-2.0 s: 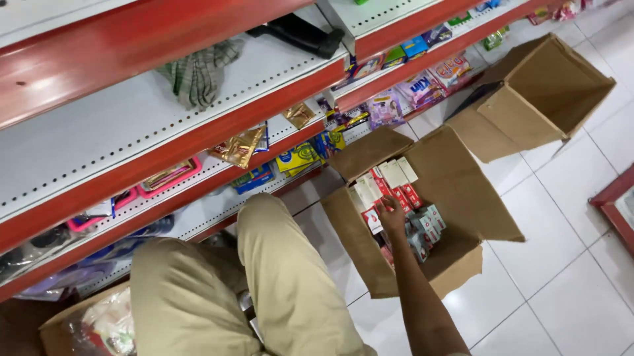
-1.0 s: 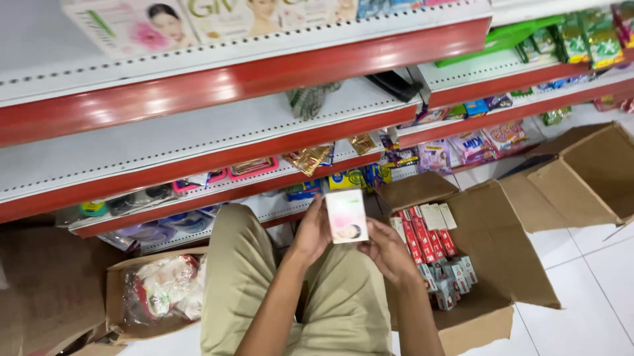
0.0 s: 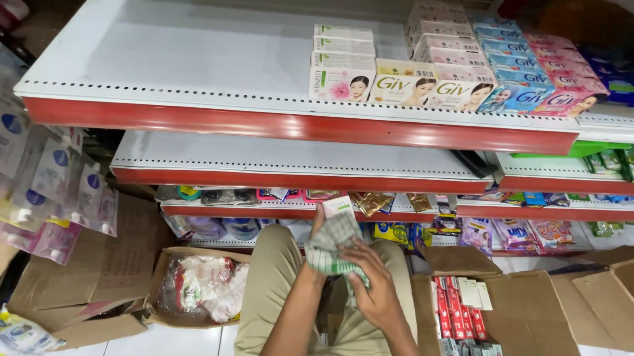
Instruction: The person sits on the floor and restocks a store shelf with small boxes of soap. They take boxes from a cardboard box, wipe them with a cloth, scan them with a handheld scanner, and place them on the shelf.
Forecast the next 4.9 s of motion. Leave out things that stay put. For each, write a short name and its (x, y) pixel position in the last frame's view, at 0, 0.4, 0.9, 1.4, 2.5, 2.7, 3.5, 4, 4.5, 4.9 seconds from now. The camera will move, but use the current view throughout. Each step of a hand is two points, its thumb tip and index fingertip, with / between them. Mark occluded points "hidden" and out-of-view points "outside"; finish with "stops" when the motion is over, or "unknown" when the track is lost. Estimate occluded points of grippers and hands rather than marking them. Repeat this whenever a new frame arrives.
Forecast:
white and pink Shinzui soap box: (339, 213) (353, 233) (355, 242) (350, 235) (327, 205) (330, 205) (340, 212) (342, 223) (341, 218) (343, 218)
green checked cloth: (335, 247) (366, 204) (403, 210) (349, 195) (402, 156) stops
black handheld barcode scanner: (474, 163) (474, 163) (474, 163) (474, 163) (474, 163) (485, 171) (401, 272) (367, 283) (391, 264) (455, 165)
left hand: (322, 207)/(346, 205) (343, 212)/(358, 209) (347, 219)/(356, 214) (344, 224)/(337, 216) (307, 200)/(322, 198) (318, 204)/(330, 202) (329, 206)/(338, 204) (322, 204)/(336, 209) (326, 217)/(332, 206) (328, 216)/(320, 196)
right hand: (355, 267)/(348, 248) (370, 227)/(375, 201) (409, 234)/(402, 212) (375, 215)/(363, 209) (426, 143)/(434, 130) (452, 159)/(467, 141) (396, 304)/(398, 284) (371, 313)/(372, 287) (394, 293)/(397, 268) (449, 177)/(468, 155)

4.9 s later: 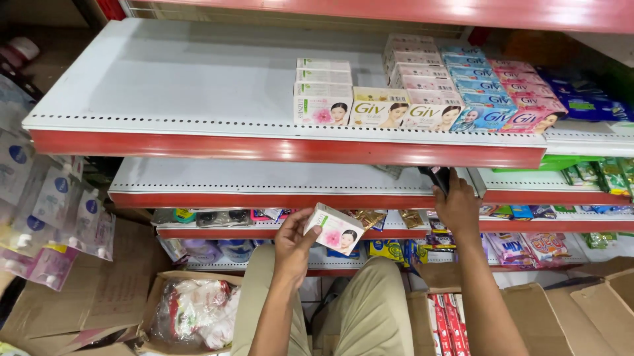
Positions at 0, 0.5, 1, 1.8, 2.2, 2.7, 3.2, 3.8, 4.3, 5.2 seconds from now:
white and pink Shinzui soap box: (334, 229) (326, 215) (329, 144) (326, 125) (325, 125) (333, 121) (332, 117) (331, 111) (332, 110) (326, 107)
black handheld barcode scanner: (439, 178) (456, 177) (453, 187) stops
row of white Shinzui soap boxes: (323, 92) (323, 92) (323, 92) (327, 85) (327, 84) (330, 83) (331, 75) (332, 68) stops
left hand: (320, 228)/(311, 209) (306, 218)/(296, 203) (305, 158)/(294, 146) (305, 138)/(292, 115) (305, 138)/(292, 117) (344, 139)/(333, 91) (342, 125)/(339, 92) (343, 118)/(340, 84) (345, 117)/(341, 84) (279, 55)/(296, 57)
right hand: (434, 189)/(451, 169) (422, 178)/(440, 160) (352, 164)/(361, 150) (348, 145)/(355, 139) (348, 143)/(356, 139) (377, 120)/(382, 93) (377, 118)/(376, 99) (375, 118)/(376, 97) (374, 117)/(376, 96) (353, 28)/(357, 20)

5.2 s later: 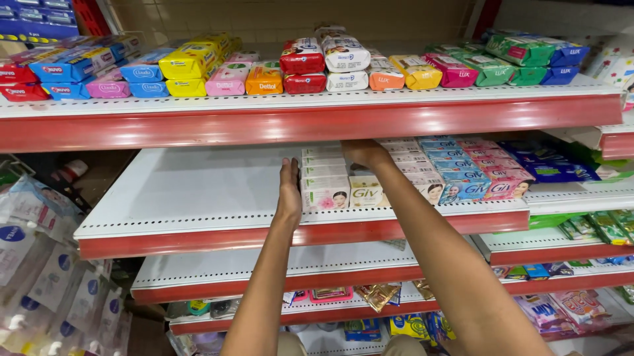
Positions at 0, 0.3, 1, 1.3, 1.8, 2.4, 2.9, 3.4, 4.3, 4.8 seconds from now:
white and pink Shinzui soap box: hidden hidden hidden hidden hidden hidden outside outside (333, 329) hidden
green checked cloth: (396, 244) (396, 244) (396, 244) (396, 244) (396, 244) (396, 244) (396, 244) (396, 244) (356, 298) (328, 333)
left hand: (283, 160)/(296, 159) (285, 158)/(296, 157) (285, 156)/(298, 154) (288, 156)/(300, 153) (287, 160)/(299, 157) (393, 308)/(393, 305) outside outside (299, 318)/(335, 304) (310, 334)/(329, 313)
right hand: (340, 133)/(342, 127) (333, 127)/(339, 129) (327, 130)/(330, 137) (328, 131)/(331, 135) (334, 138)/(339, 125) (438, 352)/(428, 343) outside outside (367, 240)/(366, 230) outside/(341, 327)

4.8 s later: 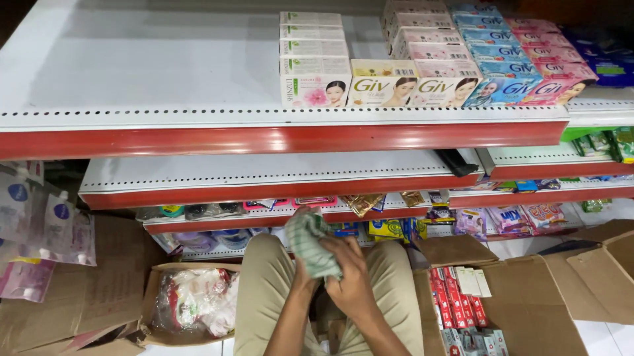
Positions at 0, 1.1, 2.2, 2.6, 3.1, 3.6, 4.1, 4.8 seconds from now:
white and pink Shinzui soap box: hidden (325, 239) (328, 222) (321, 220) (321, 212) (318, 198) (321, 212) (336, 207)
green checked cloth: (312, 242) (375, 235) (351, 194) (388, 161) stops
black handheld barcode scanner: (457, 162) (457, 162) (457, 162) (457, 162) (442, 164) (405, 256) (377, 270) (361, 284)
left hand: (293, 237)/(313, 217) (301, 245)/(303, 202) (314, 225)/(319, 215) (319, 230)/(300, 209) (292, 214)/(333, 203) (287, 207)/(326, 187) (296, 197)/(324, 195) (338, 184)/(328, 215)
right hand: (332, 266)/(325, 237) (374, 250)/(371, 232) (354, 214)/(358, 197) (390, 152)/(400, 133) (428, 166)/(449, 149) (393, 283)/(391, 264) (379, 299)/(382, 270) (368, 314)/(367, 283)

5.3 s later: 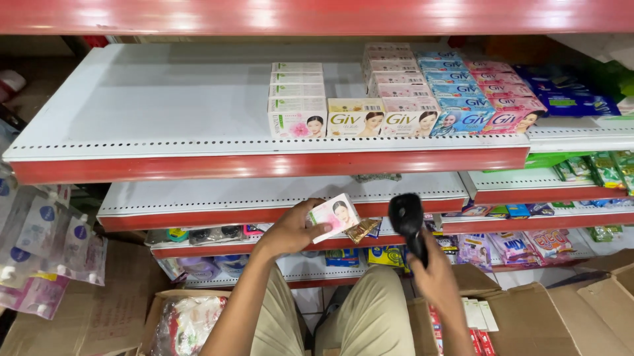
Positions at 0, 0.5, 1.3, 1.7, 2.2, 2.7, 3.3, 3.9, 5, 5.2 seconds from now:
white and pink Shinzui soap box: (333, 218) (309, 197) (297, 140) (299, 139) (300, 139) (298, 130) (297, 123) stops
black handheld barcode scanner: (409, 223) (446, 183) (440, 188) stops
left hand: (332, 226)/(326, 205) (303, 211)/(288, 182) (289, 152)/(267, 120) (287, 153)/(269, 126) (289, 149)/(271, 126) (316, 157)/(309, 122) (311, 149)/(312, 116) (311, 144)/(313, 110) (315, 141)/(313, 106) (316, 140)/(305, 96)
right hand: (410, 255)/(419, 231) (424, 177)/(435, 162) (321, 163)/(332, 145) (322, 158)/(331, 145) (323, 157)/(332, 147) (350, 149)/(356, 104) (352, 150)/(352, 110) (352, 152)/(352, 111) (352, 153)/(356, 105) (356, 163)/(370, 113)

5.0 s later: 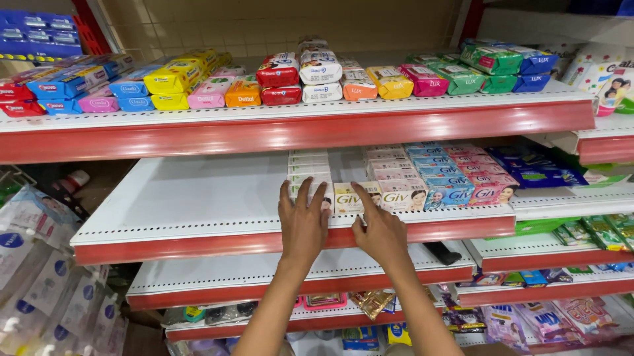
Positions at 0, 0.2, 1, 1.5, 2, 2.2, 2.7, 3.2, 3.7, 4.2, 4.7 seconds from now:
white and pink Shinzui soap box: hidden hidden outside outside outside outside outside (406, 313) (314, 309) (317, 309) (317, 321)
green checked cloth: hidden hidden (380, 236) (380, 236) (380, 236) (380, 236) hidden hidden hidden outside (359, 330)
left hand: (327, 212)/(323, 184) (327, 211)/(317, 177) (346, 274)/(339, 260) outside outside outside outside (380, 322)/(394, 316) (288, 302)/(315, 280) (307, 306)/(323, 303) (323, 311)/(334, 300)
right hand: (358, 221)/(357, 181) (363, 229)/(369, 187) outside outside outside outside outside outside/(423, 343) (358, 247)/(358, 236) outside/(353, 353) (355, 338)/(355, 329)

